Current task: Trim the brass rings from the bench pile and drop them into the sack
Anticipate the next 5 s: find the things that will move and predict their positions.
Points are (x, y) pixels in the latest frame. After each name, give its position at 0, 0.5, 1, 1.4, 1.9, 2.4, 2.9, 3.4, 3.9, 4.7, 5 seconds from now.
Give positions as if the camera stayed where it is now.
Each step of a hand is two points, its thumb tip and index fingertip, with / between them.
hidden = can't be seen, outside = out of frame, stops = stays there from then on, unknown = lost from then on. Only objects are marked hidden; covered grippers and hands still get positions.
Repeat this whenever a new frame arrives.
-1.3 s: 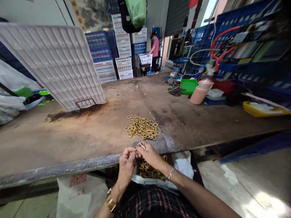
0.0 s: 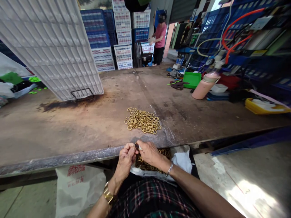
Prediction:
small white-handled trimming tool: (139, 147) (143, 139) (152, 128) (151, 129) (144, 132) (147, 131) (143, 135) (144, 136) (139, 142) (140, 139) (141, 137)
brass ring: (135, 147) (139, 148) (131, 158) (131, 155) hidden hidden hidden hidden hidden hidden hidden
brass ring: hidden hidden hidden (145, 131) (139, 138) (136, 137) (137, 140) (137, 139) (137, 139) (134, 139) (134, 143)
left hand: (135, 145)/(136, 152) (138, 149)/(140, 155) (134, 147)/(135, 145) (133, 143)/(134, 145) (136, 139)/(136, 134) (134, 139)/(135, 140) (137, 138)/(138, 143) (137, 139)/(138, 145) (137, 139)/(137, 145) (132, 139)/(134, 144) (132, 140)/(133, 145)
right hand: (141, 149)/(138, 148) (147, 139)/(144, 138) (152, 130)/(151, 127) (148, 128)/(147, 130) (138, 136)/(140, 137) (141, 130)/(139, 131) (139, 135)/(140, 140) (139, 134)/(137, 137) (140, 142)/(139, 142) unknown

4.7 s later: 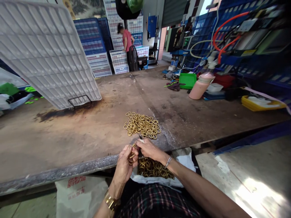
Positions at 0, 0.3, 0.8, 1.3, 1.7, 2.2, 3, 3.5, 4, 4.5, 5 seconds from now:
small white-handled trimming tool: (141, 144) (141, 143) (142, 142) (141, 142) (140, 143) (139, 149) (137, 150) (145, 138) (153, 136) (152, 141) (146, 146)
brass ring: (134, 146) (135, 150) (134, 148) (134, 149) (134, 150) (134, 149) (135, 151) (145, 174) hidden hidden hidden
brass ring: hidden hidden hidden hidden hidden hidden hidden hidden (145, 136) (144, 142) (140, 152)
left hand: (132, 146)/(134, 151) (132, 147)/(133, 152) (133, 148)/(134, 150) (134, 150)/(136, 150) (134, 149)/(136, 153) (133, 150)/(134, 153) (135, 153)/(136, 158) (148, 162)/(146, 163) (147, 160)/(144, 161) (142, 153)/(139, 150) (140, 151)/(140, 154)

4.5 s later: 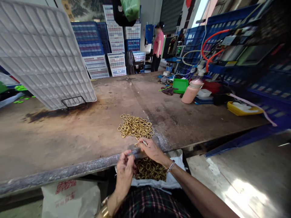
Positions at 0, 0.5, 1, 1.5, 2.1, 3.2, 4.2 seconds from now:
small white-handled trimming tool: (145, 143) (139, 148) (138, 147) (134, 153) (134, 147) (134, 126) (140, 122)
brass ring: (137, 144) (133, 154) (132, 153) (131, 152) (135, 155) hidden hidden
left hand: (134, 155)/(132, 152) (132, 152)/(132, 155) (132, 154)/(133, 158) (130, 153)/(132, 158) (134, 158)/(137, 161) (122, 147)/(123, 150) (129, 144)/(128, 149)
right hand: (140, 144)/(139, 148) (134, 148)/(136, 154) (133, 148)/(133, 153) (136, 154)/(134, 155) (137, 152)/(135, 150) (135, 127)/(133, 124) (137, 122)/(136, 124)

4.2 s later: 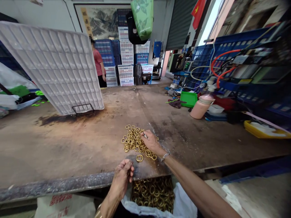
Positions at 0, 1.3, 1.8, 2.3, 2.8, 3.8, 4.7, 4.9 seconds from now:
small white-handled trimming tool: (145, 135) (177, 162) (171, 168) (163, 168) (151, 173) (141, 158) (149, 152) (149, 154)
brass ring: (141, 135) (170, 166) (163, 171) (155, 172) (150, 171) (137, 176) hidden hidden
left hand: (133, 160)/(131, 166) (173, 166)/(171, 170) (165, 172)/(164, 179) (155, 173)/(155, 179) (149, 171)/(148, 178) (136, 172)/(137, 173) (139, 161)/(140, 158) (141, 162)/(143, 161)
right hand: (142, 135)/(141, 137) (172, 161)/(172, 167) (165, 165)/(165, 173) (157, 165)/(156, 173) (155, 177)/(150, 174) (142, 160)/(142, 155) (143, 155)/(142, 154) (142, 155)/(144, 158)

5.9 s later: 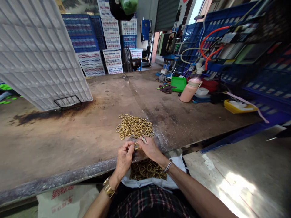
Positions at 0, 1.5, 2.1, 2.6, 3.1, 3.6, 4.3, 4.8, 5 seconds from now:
small white-handled trimming tool: (144, 140) (137, 148) (137, 147) (139, 142) stops
brass ring: (136, 146) (134, 146) (134, 146) (133, 147) (131, 149) (130, 148) (131, 148) (131, 147) (132, 149)
left hand: (134, 145)/(136, 146) (133, 146)/(133, 151) (133, 146)/(133, 152) (131, 148)/(131, 153) (128, 146)/(129, 152) (129, 147)/(128, 148) (130, 148)/(130, 149) stops
right hand: (138, 140)/(140, 145) (139, 148)/(136, 149) (139, 147)/(137, 148) (137, 143)/(135, 145) (133, 144)/(133, 149) stops

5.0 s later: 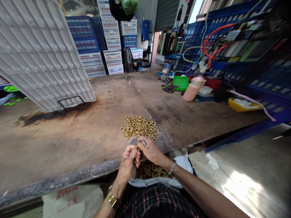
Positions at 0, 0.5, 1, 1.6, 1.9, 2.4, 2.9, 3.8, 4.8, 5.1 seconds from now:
small white-handled trimming tool: (144, 143) (144, 146) (139, 150) (135, 140) (135, 138) (139, 135) (140, 137) (140, 139) (137, 146) (135, 146)
brass ring: hidden hidden hidden (129, 163) (125, 161) (129, 156) hidden hidden hidden hidden
brass ring: (138, 148) (136, 147) (136, 148) (131, 152) (127, 150) hidden hidden hidden hidden hidden
brass ring: hidden hidden hidden hidden hidden (131, 137) (130, 142) (134, 144) (134, 145) (131, 145)
left hand: (137, 148)/(136, 151) (135, 147)/(134, 151) (135, 149)/(135, 153) (130, 148)/(132, 153) (126, 148)/(127, 147) (129, 141)/(130, 140) (129, 140)/(129, 147) (135, 145)/(136, 149) (134, 145)/(134, 151) (131, 146)/(131, 152)
right hand: (138, 142)/(138, 146) (140, 144)/(139, 148) (141, 150)/(139, 152) (139, 143)/(137, 138) (139, 138)/(137, 137) (132, 136)/(134, 139) (132, 138)/(133, 140) (135, 140)/(138, 147) (139, 147)/(136, 147) (139, 147)/(136, 146)

